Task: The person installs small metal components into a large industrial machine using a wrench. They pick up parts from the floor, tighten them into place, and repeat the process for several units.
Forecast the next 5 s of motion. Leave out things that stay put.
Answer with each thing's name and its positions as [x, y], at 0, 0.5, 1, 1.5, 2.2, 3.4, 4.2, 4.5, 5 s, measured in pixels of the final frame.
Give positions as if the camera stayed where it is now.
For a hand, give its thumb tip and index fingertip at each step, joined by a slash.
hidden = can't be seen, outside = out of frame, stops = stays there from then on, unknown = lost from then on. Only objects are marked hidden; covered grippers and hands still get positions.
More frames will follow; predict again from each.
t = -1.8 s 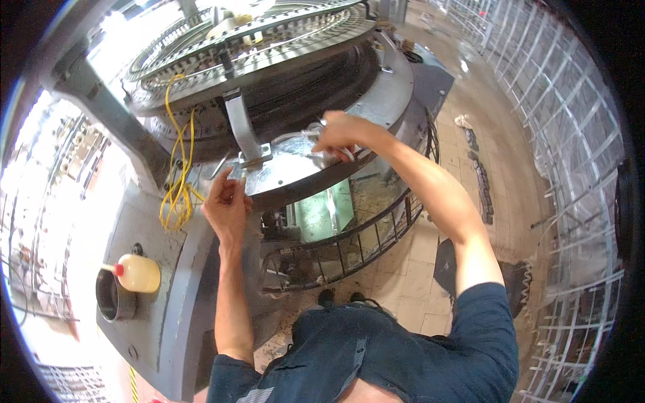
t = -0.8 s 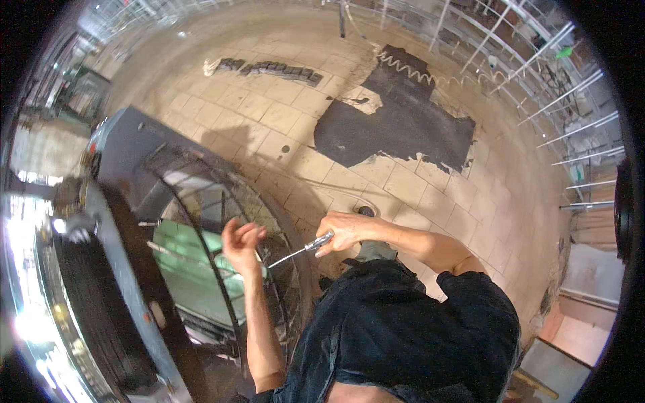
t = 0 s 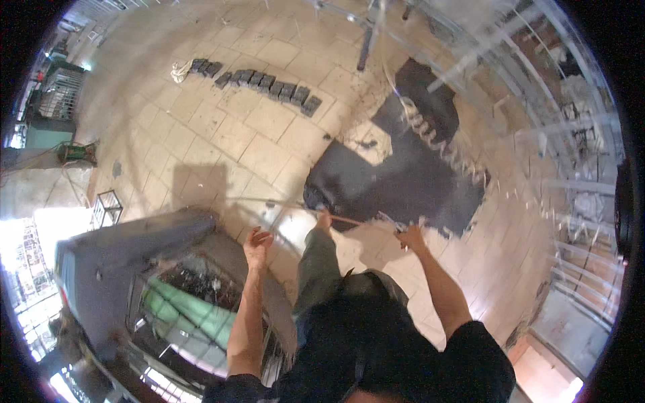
silver air blow gun with hose: [399, 228] [332, 111] [325, 100] [318, 105] [280, 140] outside outside outside [179, 388]
grey metal cam block: [311, 105] [311, 105] [315, 105] [314, 114] [246, 184] [296, 384] outside outside outside
left hand: [269, 236]/[260, 228] [305, 132]/[293, 123] [319, 117]/[306, 105] [319, 126]/[305, 111] [250, 185]/[247, 180] [314, 382]/outside outside outside outside
right hand: [392, 231]/[400, 238] [334, 119]/[342, 125] [325, 110]/[331, 116] [320, 115]/[328, 122] [289, 160]/[304, 160] [252, 375]/[246, 353] outside/[238, 397] outside [190, 355]/[189, 350]

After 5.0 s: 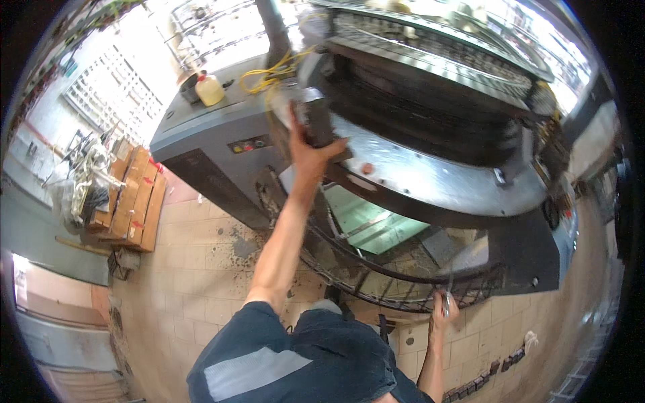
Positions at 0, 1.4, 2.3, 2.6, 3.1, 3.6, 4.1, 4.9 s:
grey metal cam block: [321, 125] [373, 144] [360, 128] [362, 131] [367, 126] [354, 126] [358, 128] [374, 135]
steel hex key wrench: hidden hidden [363, 155] [387, 148] [388, 123] [374, 117] [367, 112] [379, 116]
left hand: [346, 144]/[300, 106] [301, 89]/[300, 74] [333, 126]/[318, 93] [330, 114]/[330, 79] [361, 129]/[325, 91] [327, 128]/[321, 80] [330, 129]/[320, 90] [338, 135]/[329, 88]
right hand: [434, 295]/[436, 295] [437, 299]/[446, 299] [362, 156]/[360, 141] [392, 150]/[390, 140] [397, 119]/[404, 113] [384, 115]/[387, 113] [383, 114]/[385, 114] [400, 110]/[391, 119]

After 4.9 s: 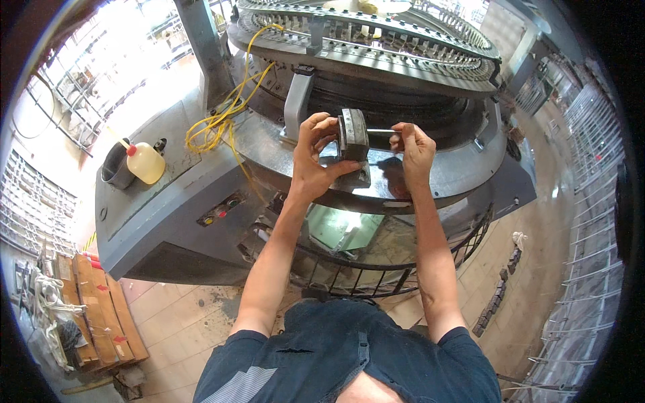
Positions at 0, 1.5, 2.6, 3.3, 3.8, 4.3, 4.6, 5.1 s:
grey metal cam block: [352, 146] [362, 139] [345, 143] [342, 140] [358, 149] [391, 154] [387, 117] [365, 90]
left hand: [357, 167]/[328, 116] [362, 167]/[337, 120] [356, 166]/[343, 129] [354, 165]/[342, 133] [289, 182]/[271, 165] [256, 197]/[249, 184] [248, 208]/[240, 199] [245, 227]/[237, 220]
right hand: [408, 122]/[392, 131] [398, 122]/[393, 130] [389, 126]/[397, 141] [366, 179]/[360, 120] [358, 167]/[346, 139] [356, 157]/[371, 137] [356, 113]/[373, 105] [333, 96]/[347, 89]

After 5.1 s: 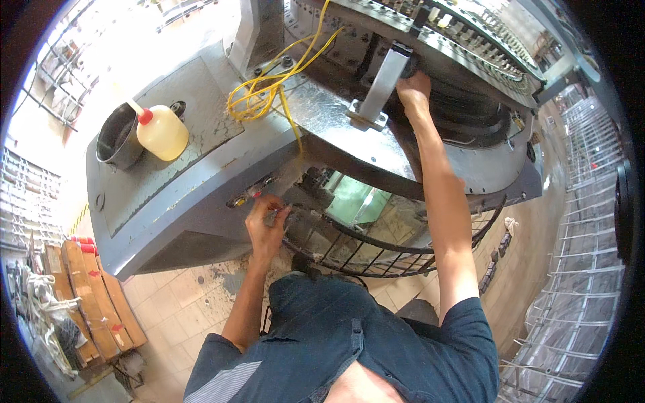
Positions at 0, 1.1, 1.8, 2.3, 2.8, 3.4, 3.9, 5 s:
grey metal cam block: [403, 69] [386, 68] [382, 67] [378, 60] [376, 59] [377, 59] [376, 61] hidden
left hand: [285, 208]/[277, 201] [233, 212]/[234, 203] [233, 211]/[233, 203] [232, 212]/[233, 204] [232, 213]/[233, 207] [231, 210]/[231, 206] [98, 136]/[96, 126] [133, 131]/[138, 121]
right hand: [387, 73]/[399, 68] [377, 73]/[394, 72] [376, 73]/[394, 76] [375, 73]/[392, 73] [385, 71]/[393, 75] [390, 68]/[395, 72] [388, 78]/[400, 79] [402, 117]/[405, 118]

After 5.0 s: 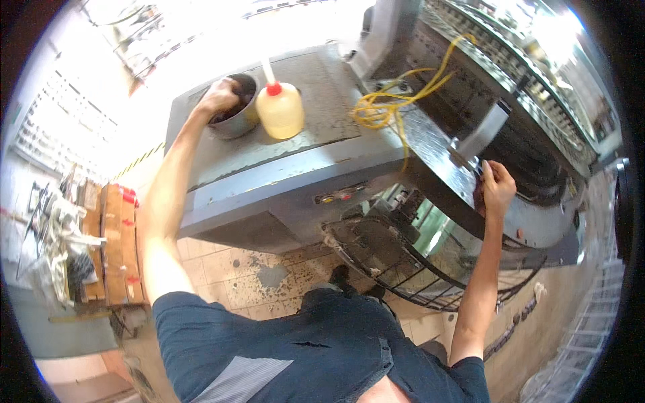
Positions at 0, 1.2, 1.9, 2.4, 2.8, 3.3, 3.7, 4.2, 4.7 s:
steel hex key wrench: [527, 196] [527, 196] [527, 196] [527, 196] [527, 196] [529, 193] [519, 144] [480, 107] [474, 106]
left hand: [233, 99]/[238, 92] [451, 109]/[447, 104] [462, 116]/[464, 108] [463, 118]/[467, 104] [460, 114]/[465, 105] [459, 110]/[461, 102] [461, 109]/[466, 101] stops
right hand: [485, 162]/[486, 164] [489, 141]/[490, 133] [475, 128]/[473, 121] [472, 130]/[473, 121] [485, 134]/[494, 146] [519, 196]/[524, 194] [500, 145]/[500, 142] [464, 112]/[464, 105] [463, 109]/[465, 107]

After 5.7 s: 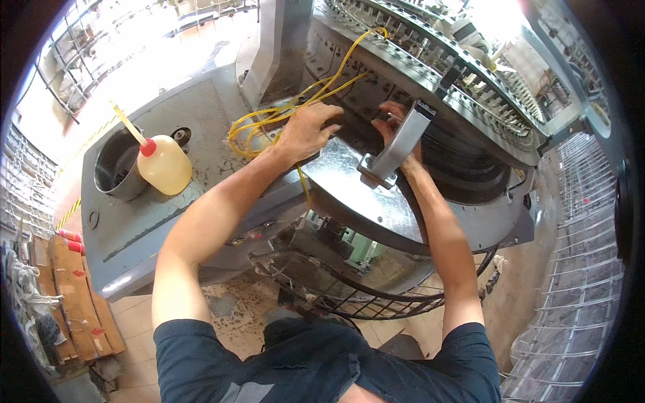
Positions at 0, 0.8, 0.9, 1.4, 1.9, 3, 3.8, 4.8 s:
steel hex key wrench: [386, 115] [385, 118] [387, 108] [393, 110] [382, 111] [387, 115] [389, 116] [390, 130]
right hand: [380, 117]/[382, 114] [380, 119]/[384, 115] [381, 123]/[386, 116] [381, 119]/[384, 115] [381, 120]/[383, 115] [392, 125]/[394, 110] [393, 124]/[388, 114] [398, 143]/[398, 136]

